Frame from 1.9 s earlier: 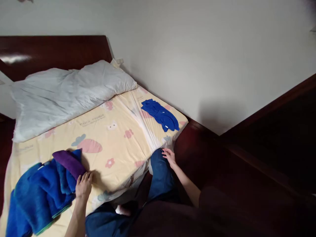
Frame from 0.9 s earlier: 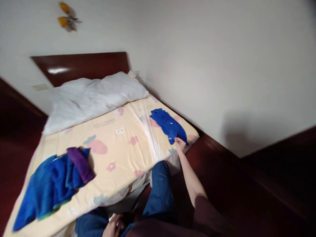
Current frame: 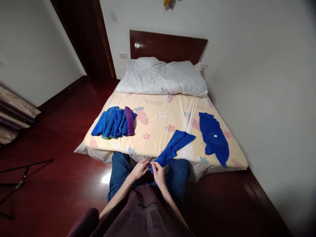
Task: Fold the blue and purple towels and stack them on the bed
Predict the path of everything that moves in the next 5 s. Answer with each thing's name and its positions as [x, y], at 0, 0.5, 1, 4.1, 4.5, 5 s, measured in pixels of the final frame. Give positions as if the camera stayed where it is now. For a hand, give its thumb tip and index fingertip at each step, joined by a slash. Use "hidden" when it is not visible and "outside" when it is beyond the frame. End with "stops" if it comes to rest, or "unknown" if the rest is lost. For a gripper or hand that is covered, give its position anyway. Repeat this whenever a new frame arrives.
blue towel: [173, 146] [170, 149] [169, 149] [132, 157] [160, 150] [170, 132]
left hand: [149, 165]/[150, 166] [150, 167]/[152, 166] [153, 164]/[155, 165] [74, 139]/[82, 127] [105, 126]/[104, 128] [116, 119]/[117, 119]
right hand: [153, 162]/[150, 163] [154, 166]/[158, 166] [154, 170]/[157, 170] [203, 172]/[205, 171] [228, 150]/[229, 152] [241, 143]/[244, 147]

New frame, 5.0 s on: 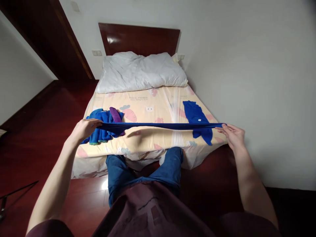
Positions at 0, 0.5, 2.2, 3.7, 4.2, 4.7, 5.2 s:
blue towel: [159, 126] [161, 143] [160, 130] stops
left hand: [100, 123]/[102, 123] [111, 127]/[109, 130] [128, 146]/[129, 145] [134, 135]/[131, 130] [130, 135]/[126, 131] [156, 129]/[155, 123] [151, 126]/[149, 121]

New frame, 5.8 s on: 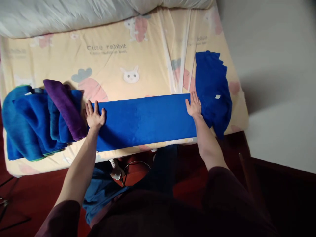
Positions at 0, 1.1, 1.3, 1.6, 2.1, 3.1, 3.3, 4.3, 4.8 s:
left hand: [105, 109]/[96, 102] [101, 139]/[94, 130] [100, 140]/[94, 130] [96, 141]/[88, 132] [104, 149]/[98, 139] [111, 177]/[115, 169] [112, 177]/[116, 171] [135, 119]/[140, 117] [144, 99]/[146, 96]
right hand: [187, 100]/[191, 91] [193, 123]/[194, 113] [194, 122]/[194, 112] [199, 123]/[200, 113] [185, 130]/[187, 120] [165, 155]/[164, 146] [158, 153]/[157, 146] [148, 142]/[149, 143] [149, 142]/[148, 141]

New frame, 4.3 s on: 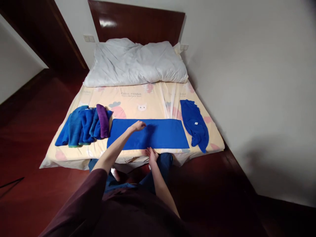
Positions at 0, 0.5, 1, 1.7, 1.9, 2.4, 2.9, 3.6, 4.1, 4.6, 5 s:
blue towel: [148, 134] [148, 134] [147, 133] [149, 133] [148, 134] [148, 133] [145, 131] [131, 122] [127, 134] [134, 116] [134, 106]
left hand: [143, 126]/[146, 127] [150, 119]/[151, 118] [150, 119]/[151, 118] [150, 117]/[151, 117] [150, 117]/[151, 117] [150, 114]/[151, 114] [141, 104]/[140, 103] [98, 98]/[95, 93] [88, 115]/[89, 110] [109, 94]/[107, 91] [108, 111]/[106, 109]
right hand: [149, 146]/[150, 148] [150, 146]/[149, 148] [150, 146]/[149, 148] [150, 147]/[150, 150] [150, 147]/[150, 150] [152, 149]/[152, 151] [171, 136]/[171, 136] [168, 106]/[172, 102] [169, 120]/[172, 114] [161, 96]/[165, 94] [160, 113]/[161, 109]

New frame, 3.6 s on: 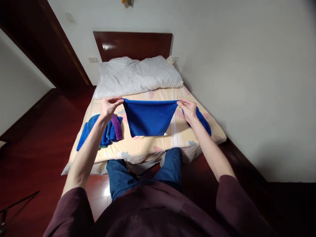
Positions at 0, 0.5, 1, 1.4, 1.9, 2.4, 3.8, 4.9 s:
blue towel: [150, 117] [150, 124] [148, 115] [146, 107] [147, 131] stops
left hand: [126, 100]/[122, 98] [121, 112]/[119, 111] [129, 99]/[126, 98] [126, 114]/[124, 112] [134, 146]/[133, 148] [134, 145]/[132, 148] [133, 120]/[133, 121] [133, 119]/[133, 119]
right hand: [176, 102]/[178, 100] [180, 110]/[180, 108] [167, 97]/[170, 96] [168, 111]/[168, 108] [161, 142]/[163, 142] [162, 144]/[164, 142] [157, 118]/[157, 120] [156, 117]/[157, 119]

